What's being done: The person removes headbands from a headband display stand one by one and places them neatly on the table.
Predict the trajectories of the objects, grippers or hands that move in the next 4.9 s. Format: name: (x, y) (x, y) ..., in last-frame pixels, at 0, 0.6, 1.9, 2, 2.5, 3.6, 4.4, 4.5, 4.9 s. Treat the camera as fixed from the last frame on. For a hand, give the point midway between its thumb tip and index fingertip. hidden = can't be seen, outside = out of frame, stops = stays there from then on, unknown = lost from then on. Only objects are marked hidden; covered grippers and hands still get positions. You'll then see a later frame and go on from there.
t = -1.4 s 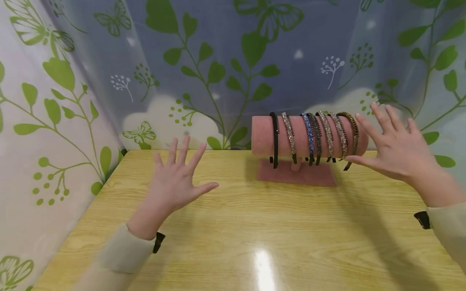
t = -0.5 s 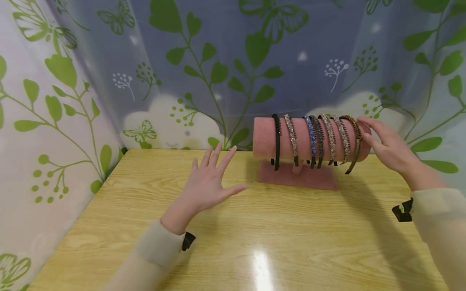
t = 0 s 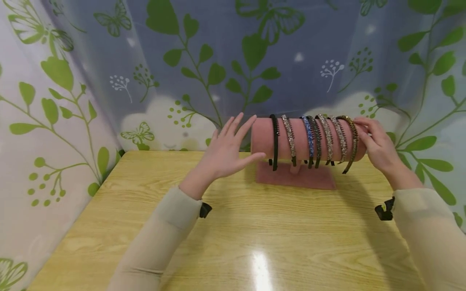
black toothed headband: (276, 137) (276, 137) (273, 138) (273, 137) (271, 136) (267, 135) (258, 134) (255, 134) (242, 138)
left hand: (259, 136) (277, 120) (273, 136) (273, 136) (275, 130) (270, 131) (260, 130) (257, 131) (245, 134)

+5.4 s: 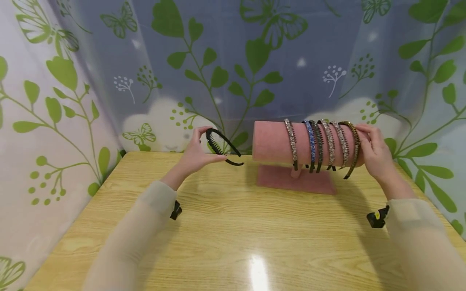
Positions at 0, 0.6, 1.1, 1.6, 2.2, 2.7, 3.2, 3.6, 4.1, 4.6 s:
black toothed headband: (215, 144) (177, 161) (166, 166) (167, 181) (171, 187) (162, 183) (162, 183) (162, 181) (150, 171) (144, 165)
left hand: (219, 141) (180, 149) (174, 164) (175, 181) (179, 186) (162, 182) (173, 204) (175, 206) (165, 190) (161, 180)

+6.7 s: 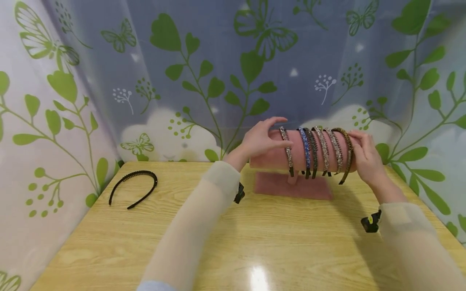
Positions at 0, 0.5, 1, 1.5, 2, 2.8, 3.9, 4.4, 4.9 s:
silver rhinestone headband: (288, 147) (287, 147) (274, 147) (261, 146) (263, 146) (261, 145) (239, 151) (226, 156) (206, 167)
left hand: (288, 133) (286, 141) (275, 141) (263, 141) (267, 141) (263, 142) (243, 146) (228, 152) (209, 158)

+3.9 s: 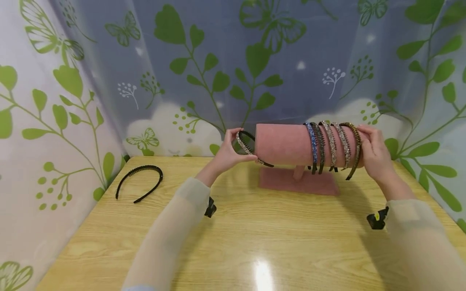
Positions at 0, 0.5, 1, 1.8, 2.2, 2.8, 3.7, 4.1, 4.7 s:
silver rhinestone headband: (244, 146) (231, 152) (212, 163) (193, 160) (192, 169) (192, 177) (186, 175) (185, 175) (181, 170)
left hand: (249, 142) (233, 148) (214, 154) (197, 157) (196, 169) (200, 178) (199, 191) (202, 192) (199, 184)

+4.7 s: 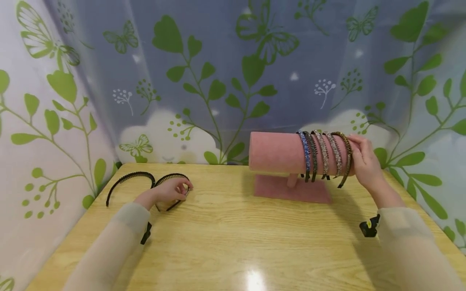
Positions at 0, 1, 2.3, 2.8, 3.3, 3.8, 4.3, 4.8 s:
blue rhinestone headband: (307, 152) (307, 152) (306, 151) (299, 152) (284, 151) (275, 151) (273, 149) (266, 149)
left hand: (193, 191) (243, 151) (305, 141) (299, 143) (285, 146) (271, 148) (277, 142) (271, 145)

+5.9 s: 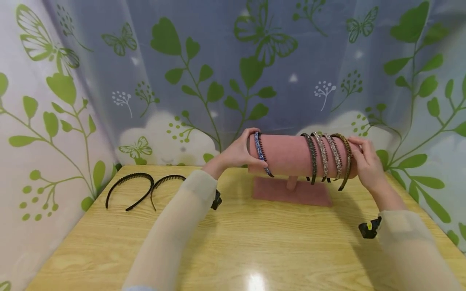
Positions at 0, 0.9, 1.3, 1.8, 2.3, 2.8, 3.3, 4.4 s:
blue rhinestone headband: (259, 150) (254, 150) (247, 151) (237, 156) (217, 163) (214, 172) (222, 188) (228, 201)
left hand: (261, 145) (257, 145) (251, 147) (240, 151) (221, 158) (216, 166) (224, 186) (231, 200)

